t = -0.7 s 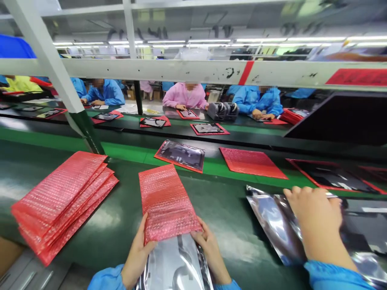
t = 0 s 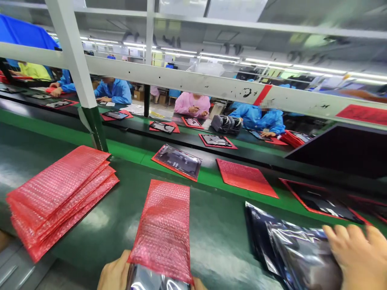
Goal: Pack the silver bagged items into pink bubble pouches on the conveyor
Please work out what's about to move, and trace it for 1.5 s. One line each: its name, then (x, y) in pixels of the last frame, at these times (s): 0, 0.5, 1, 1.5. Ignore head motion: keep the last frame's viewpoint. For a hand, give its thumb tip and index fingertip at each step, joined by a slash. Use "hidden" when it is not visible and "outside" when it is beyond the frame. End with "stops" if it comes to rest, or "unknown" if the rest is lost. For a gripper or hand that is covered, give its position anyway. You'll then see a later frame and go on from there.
pink bubble pouch: (164, 229) (171, 259) (117, 243) (49, 156)
left hand: (130, 256)/(134, 262) (151, 262)/(140, 279) (100, 196)/(75, 213) (6, 141)/(20, 153)

